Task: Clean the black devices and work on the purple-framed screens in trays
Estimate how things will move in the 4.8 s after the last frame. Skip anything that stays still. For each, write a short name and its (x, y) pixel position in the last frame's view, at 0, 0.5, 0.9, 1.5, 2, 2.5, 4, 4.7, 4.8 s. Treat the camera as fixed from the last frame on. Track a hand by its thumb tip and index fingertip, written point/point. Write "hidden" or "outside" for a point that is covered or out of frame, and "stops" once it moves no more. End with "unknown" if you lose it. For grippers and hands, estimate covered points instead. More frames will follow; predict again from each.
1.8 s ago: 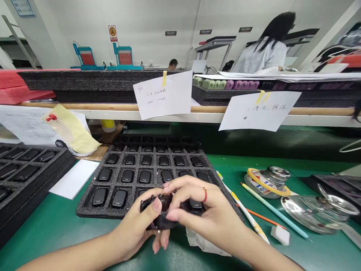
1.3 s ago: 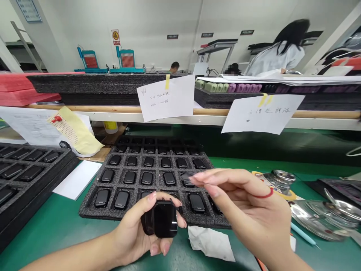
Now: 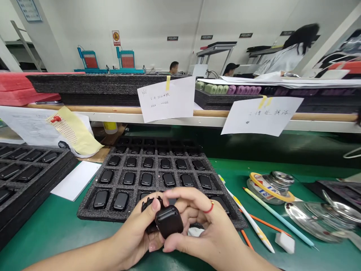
black smartwatch body: (169, 222) (170, 214) (181, 182) (181, 184) (180, 187) (180, 187) hidden hidden hidden
black smartwatch body: (151, 211) (151, 208) (158, 220) (162, 215) (164, 218) (164, 220) (181, 183) stops
black smartwatch body: hidden hidden hidden hidden (149, 224) (149, 226) (158, 210) (168, 218) (168, 218)
clear protective film: hidden hidden hidden (162, 216) (189, 171) (171, 217) hidden hidden hidden
left hand: (160, 195)/(164, 207) (163, 191)/(165, 201) (169, 193)/(172, 213) (160, 187)/(171, 216) (158, 189)/(179, 209) (155, 189)/(175, 212) (164, 184)/(173, 206) (164, 190)/(177, 215) (164, 190)/(178, 214)
right hand: (161, 250)/(163, 200) (166, 234)/(157, 193) (178, 190)/(179, 176) (164, 226)/(171, 228) (202, 183)/(203, 177) (184, 224)/(175, 228) (183, 189)/(181, 178) (180, 209)/(181, 217) (185, 204)/(187, 213)

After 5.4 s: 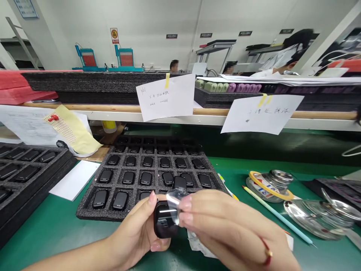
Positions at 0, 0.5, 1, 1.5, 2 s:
black smartwatch body: (166, 219) (164, 218) (168, 221) (170, 217) (186, 179)
clear protective film: (175, 203) (164, 218) hidden hidden hidden
left hand: (160, 190)/(179, 210) (158, 191)/(179, 206) (158, 189)/(163, 208) (175, 214)/(168, 214) (158, 186)/(164, 196)
right hand: (194, 222)/(179, 220) (175, 243)/(160, 233) (167, 238)/(160, 200) (168, 230)/(161, 202) (179, 190)/(179, 170)

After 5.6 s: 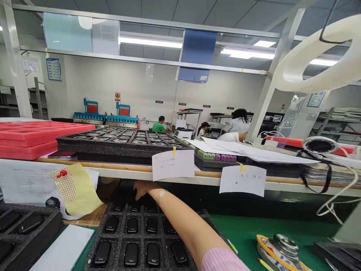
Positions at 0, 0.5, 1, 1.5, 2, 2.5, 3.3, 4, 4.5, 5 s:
stack of black smartwatch bodies: hidden (119, 196) (132, 207) outside outside outside outside outside outside outside
right hand: (133, 196)/(133, 192) (117, 195)/(118, 190) (127, 221)/(127, 200) outside/(181, 254) outside/(194, 253) outside/(183, 247) outside outside outside outside

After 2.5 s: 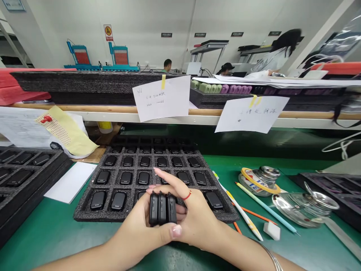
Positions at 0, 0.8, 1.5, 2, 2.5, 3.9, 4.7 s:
stack of black smartwatch bodies: (162, 209) (161, 209) (159, 209) (161, 220) (161, 226) (162, 208) (161, 209)
small white sponge: (272, 230) (272, 230) (272, 230) (272, 230) (272, 230) (276, 227) (180, 204)
left hand: (185, 224)/(176, 199) (184, 232)/(174, 200) (184, 229)/(177, 200) (191, 249)/(183, 202) (192, 253)/(177, 206) (182, 216)/(173, 198) (173, 218)/(173, 201)
right hand: (155, 233)/(155, 170) (152, 222)/(144, 190) (152, 228)/(144, 190) (151, 233)/(141, 203) (155, 250)/(143, 198) (276, 224)/(267, 223) (181, 208)/(177, 205)

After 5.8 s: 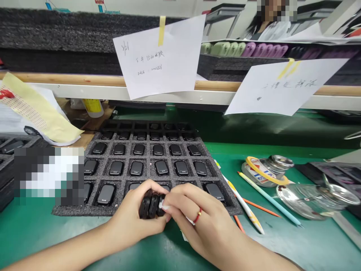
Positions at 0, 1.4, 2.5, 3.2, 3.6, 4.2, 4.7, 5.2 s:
stack of black smartwatch bodies: (152, 205) (143, 213) (142, 209) (145, 225) (144, 226) (144, 236) (146, 234) (148, 202)
small white sponge: (162, 204) (193, 201) (159, 218) (171, 231) (176, 231) (181, 227) (182, 220) (225, 215)
left hand: (165, 218)/(167, 199) (165, 227)/(162, 201) (160, 216)/(161, 196) (159, 224)/(167, 182) (157, 222)/(169, 184) (159, 232)/(171, 189) (160, 231)/(173, 192) (166, 213)/(167, 195)
right hand: (173, 209)/(164, 214) (183, 190)/(178, 186) (168, 201)/(163, 207) (163, 219)/(165, 229) (165, 214)/(169, 225) (170, 215)/(175, 227) (171, 207)/(177, 215) (263, 194)/(264, 199)

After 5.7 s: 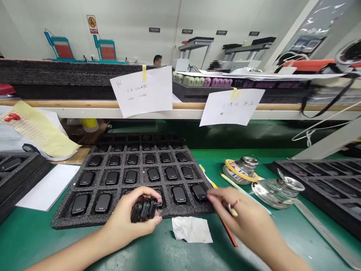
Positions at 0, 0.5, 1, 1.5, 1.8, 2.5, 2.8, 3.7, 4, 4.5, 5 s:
stack of black smartwatch bodies: (144, 210) (144, 210) (144, 210) (137, 207) (140, 205) (135, 203) (134, 202) (139, 208) (139, 207) (141, 209) (140, 217)
small white sponge: (226, 198) (244, 196) stops
white and yellow toothbrush: (218, 191) (197, 199) (194, 182) (181, 171) (185, 170) (190, 180) (185, 176) (171, 196) (169, 196) (185, 170) (156, 189)
left hand: (157, 217)/(160, 201) (157, 219)/(159, 202) (161, 224)/(159, 204) (157, 216)/(154, 197) (156, 213)/(156, 197) (157, 212)/(153, 196) (156, 212)/(152, 196) (158, 218)/(154, 197) (159, 217)/(154, 198) stops
right hand: (212, 198)/(208, 198) (198, 197)/(194, 202) (181, 188)/(182, 195) (174, 162)/(184, 177) (177, 159)/(188, 177) (179, 161)/(192, 180) (182, 155)/(193, 174) (175, 171)/(182, 187) (175, 167)/(179, 181) (177, 161)/(184, 179) (148, 218)/(154, 193)

